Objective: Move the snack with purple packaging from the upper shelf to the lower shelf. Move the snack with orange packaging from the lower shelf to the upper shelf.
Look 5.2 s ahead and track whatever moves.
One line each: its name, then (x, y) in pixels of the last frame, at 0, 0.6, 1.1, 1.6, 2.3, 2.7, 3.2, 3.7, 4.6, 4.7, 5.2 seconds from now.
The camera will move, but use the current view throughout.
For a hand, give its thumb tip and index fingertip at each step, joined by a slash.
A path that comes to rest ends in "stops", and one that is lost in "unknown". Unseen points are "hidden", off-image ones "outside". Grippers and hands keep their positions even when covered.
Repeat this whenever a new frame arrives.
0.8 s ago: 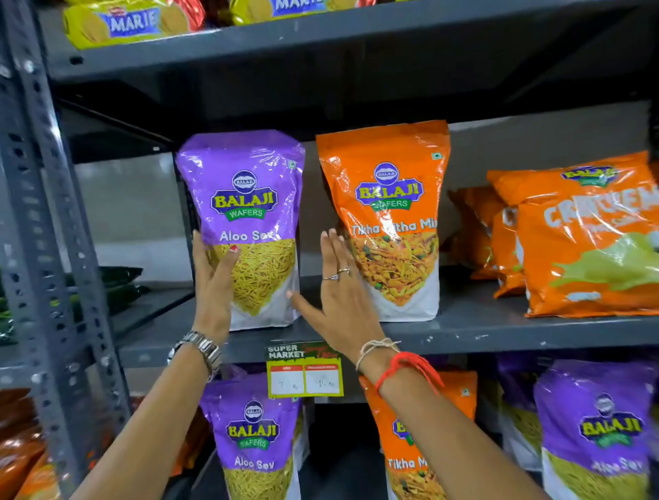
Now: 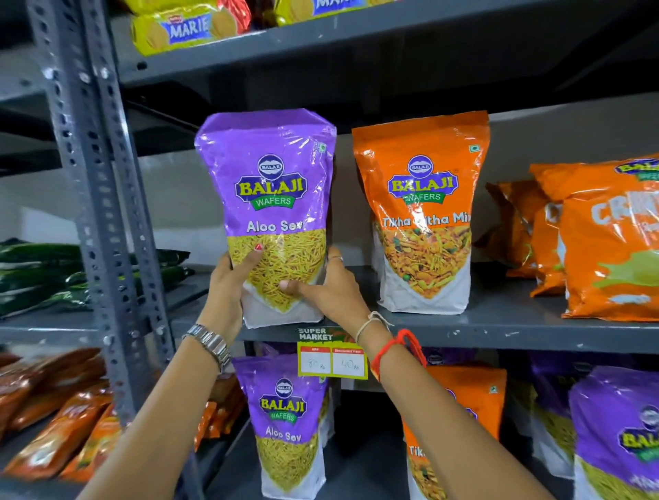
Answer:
purple Balaji Aloo Sev snack bag: (273, 219) (262, 336) outside (327, 447) (342, 448) stops
orange Balaji Tikha Mitha Mix snack bag: (456, 433) (456, 433) (456, 433) (456, 433) (456, 433) (446, 432) (439, 442) (357, 301) (283, 219) (283, 220) (281, 271)
left hand: (262, 252)/(261, 246) (253, 419)/(239, 382) outside outside/(303, 479) outside/(393, 471) (448, 493)/(420, 453) outside/(406, 475) (331, 401)/(313, 352) (257, 257)/(248, 239) (256, 256)/(249, 239) (252, 290)/(226, 271)
right hand: (279, 283)/(313, 256) (275, 451)/(319, 381) outside outside/(364, 466) (462, 494)/(489, 474) outside/(476, 467) outside/(484, 499) (346, 426)/(398, 371) (271, 265)/(306, 253) (271, 265)/(305, 252) (329, 303)/(351, 281)

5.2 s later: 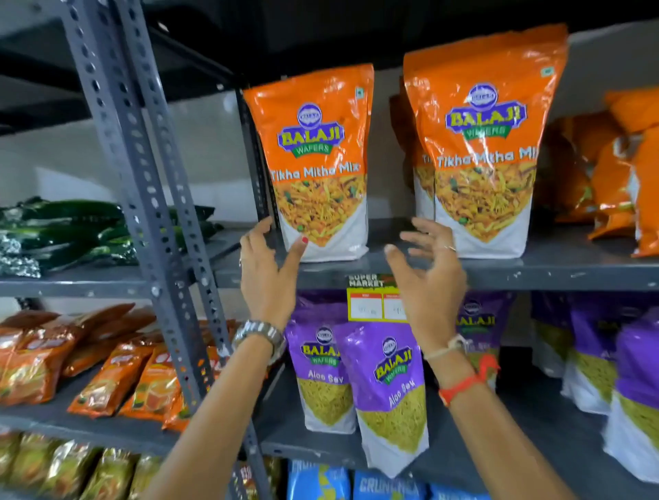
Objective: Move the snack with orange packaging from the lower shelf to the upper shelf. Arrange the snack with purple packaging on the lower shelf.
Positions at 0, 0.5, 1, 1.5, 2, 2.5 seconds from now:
purple Balaji Aloo Sev snack bag: (389, 390) (389, 390) (391, 381) (471, 369) (493, 374) (487, 373)
left hand: (303, 235)/(273, 218) (363, 405)/(347, 394) (370, 405)/(355, 391) (448, 379)/(438, 372) (453, 374)/(466, 383) (447, 377)/(464, 385)
right hand: (388, 246)/(410, 223) (405, 400)/(425, 378) (403, 402)/(413, 394) (470, 396)/(484, 394) (505, 397)/(509, 405) (496, 402)/(503, 399)

